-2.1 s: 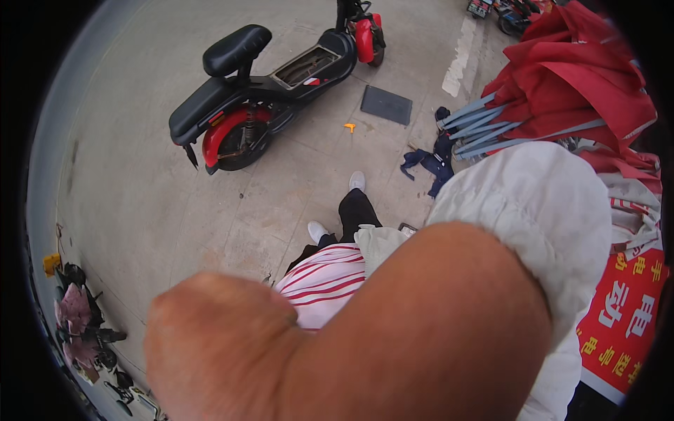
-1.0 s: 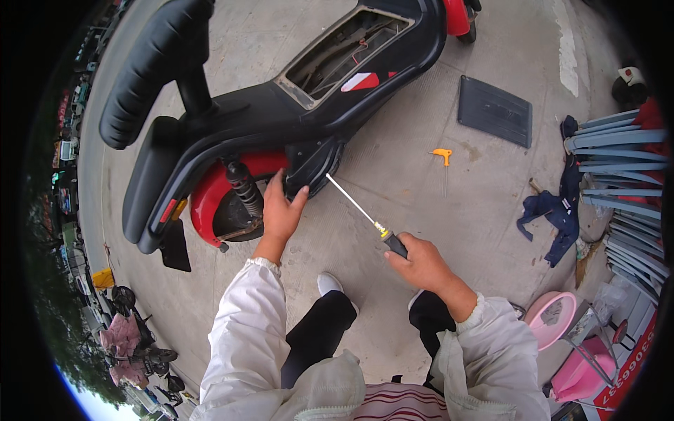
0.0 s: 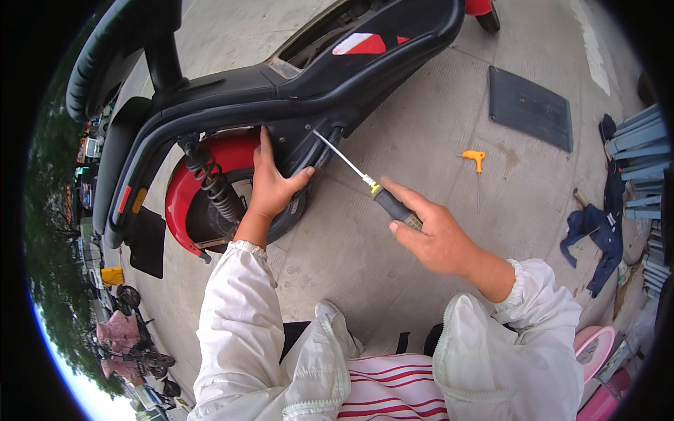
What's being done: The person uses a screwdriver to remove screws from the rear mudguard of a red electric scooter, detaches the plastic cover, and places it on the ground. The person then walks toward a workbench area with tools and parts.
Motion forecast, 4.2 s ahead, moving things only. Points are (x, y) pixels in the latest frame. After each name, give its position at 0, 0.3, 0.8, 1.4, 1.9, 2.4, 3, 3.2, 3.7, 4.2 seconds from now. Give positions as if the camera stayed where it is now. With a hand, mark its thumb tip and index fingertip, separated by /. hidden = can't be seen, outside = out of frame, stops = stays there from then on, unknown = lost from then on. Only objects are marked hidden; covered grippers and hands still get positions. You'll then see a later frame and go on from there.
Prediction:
screwdriver with black and yellow handle: (374, 186) (355, 173) (347, 178) (351, 178) (346, 177) (364, 168) (369, 160) (364, 160) (364, 158) (382, 146)
right hand: (397, 222)/(389, 179) (377, 209)/(377, 173) (362, 216)/(371, 180) (375, 192)/(357, 201) (360, 191)/(359, 211) (375, 174)/(376, 195) (389, 178)/(396, 203) (379, 177)/(390, 203) (386, 178)/(387, 199) (408, 193)/(426, 176)

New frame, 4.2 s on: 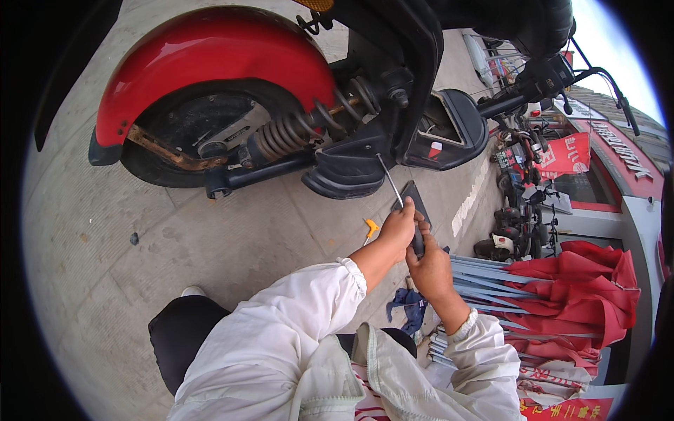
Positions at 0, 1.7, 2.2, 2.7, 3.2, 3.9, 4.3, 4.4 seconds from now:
left hand: (409, 198)/(422, 220) (388, 177)/(405, 192) (393, 178)/(406, 191) (394, 182)/(405, 190) (397, 184)/(407, 190) (396, 185)/(406, 189) (393, 184)/(403, 188) (398, 186)/(409, 191)
right hand: (410, 248)/(420, 245) (413, 243)/(405, 247) (412, 241)/(409, 241) (411, 248)/(404, 246) (414, 247)/(422, 238) (411, 256)/(421, 246) (416, 250)/(402, 255) (411, 257)/(422, 246)

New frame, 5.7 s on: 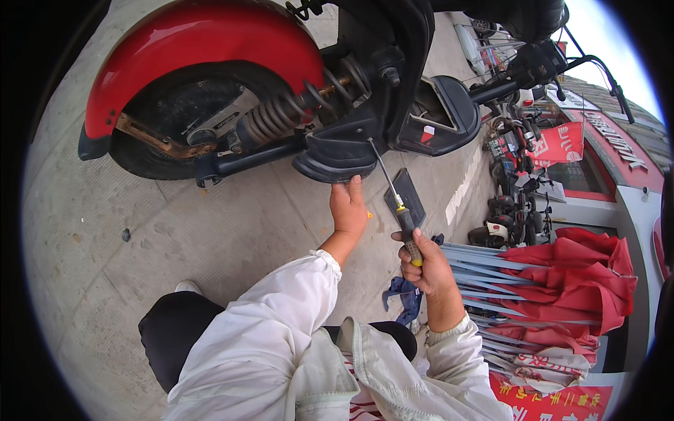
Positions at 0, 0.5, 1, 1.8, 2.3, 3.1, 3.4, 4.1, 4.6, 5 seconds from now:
left hand: (356, 176)/(352, 172) (372, 181)/(378, 187) (396, 179)/(404, 188) (393, 177)/(403, 187) (390, 175)/(401, 184) (389, 172)/(402, 180) (387, 174)/(403, 180) (382, 174)/(394, 182) (416, 199)/(404, 222) (398, 199)/(399, 222)
right hand: (418, 231)/(397, 239) (408, 234)/(408, 233) (409, 232)/(405, 232) (403, 238)/(413, 228) (408, 239)/(411, 236) (417, 233)/(400, 235) (402, 243)/(414, 235) (416, 234)/(395, 234) (405, 241)/(420, 223) (402, 251)/(416, 236)

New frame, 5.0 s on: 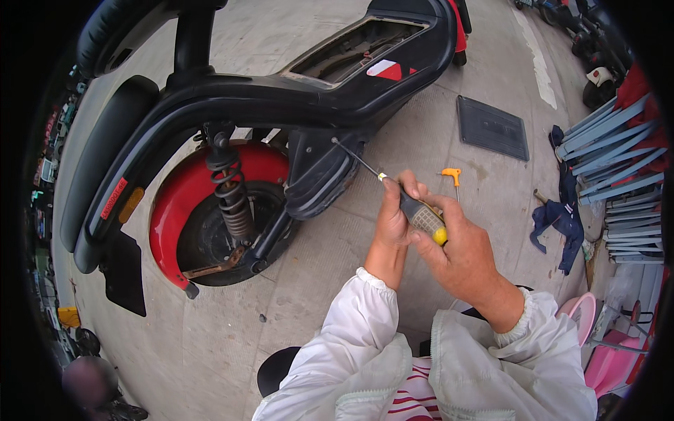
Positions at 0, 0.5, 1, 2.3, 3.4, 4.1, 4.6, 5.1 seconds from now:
left hand: (382, 178)/(410, 196) (372, 150)/(392, 178) (365, 154)/(386, 180) (383, 153)/(401, 170) (381, 150)/(404, 166) (373, 151)/(396, 166) (375, 154)/(398, 166) (382, 151)/(402, 165)
right hand: (414, 234)/(434, 199) (417, 230)/(448, 190) (412, 230)/(439, 188) (417, 224)/(442, 190) (414, 227)/(438, 191) (409, 230)/(435, 188) (415, 231)/(439, 189) (420, 226)/(443, 189)

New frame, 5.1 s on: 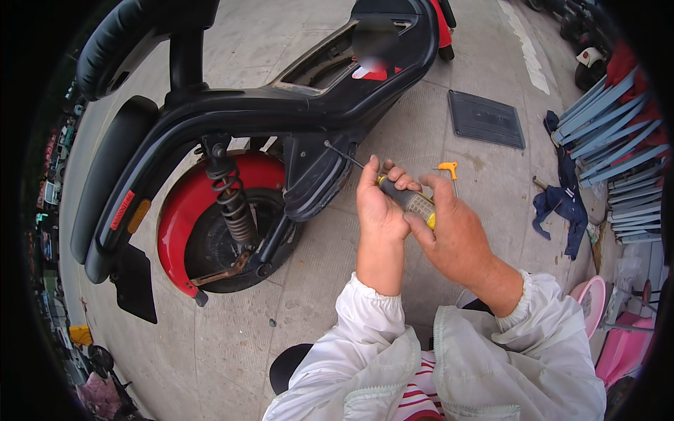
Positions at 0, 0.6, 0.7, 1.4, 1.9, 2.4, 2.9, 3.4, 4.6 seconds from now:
left hand: (366, 150)/(387, 162) (365, 149)/(388, 160) (352, 153)/(375, 163) (341, 163)/(365, 178) (344, 160)/(367, 180) (343, 163)/(368, 178) (350, 148)/(372, 167) (369, 150)/(386, 161) (353, 150)/(376, 160)
right hand: (408, 219)/(428, 180) (405, 223)/(424, 182) (399, 226)/(418, 183) (399, 231)/(415, 187) (403, 229)/(422, 191) (403, 229)/(421, 190) (409, 225)/(421, 186) (414, 229)/(410, 181) (407, 235)/(418, 178)

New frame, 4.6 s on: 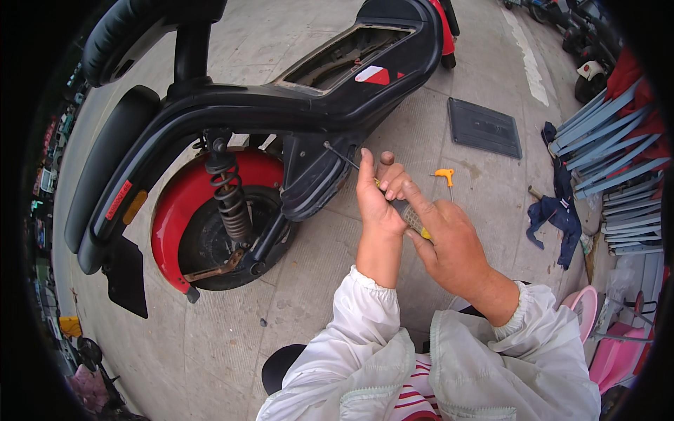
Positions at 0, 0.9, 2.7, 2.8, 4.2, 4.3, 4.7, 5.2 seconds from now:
left hand: (358, 152)/(381, 163) (374, 154)/(391, 164) (374, 168)/(396, 170) (374, 169)/(396, 171) (367, 164)/(388, 164) stops
right hand: (407, 237)/(421, 182) (421, 226)/(427, 188) (417, 219)/(418, 198) (418, 218)/(417, 201) (414, 225)/(421, 186) (414, 225)/(421, 184) (414, 228)/(418, 188) (421, 226)/(412, 194)

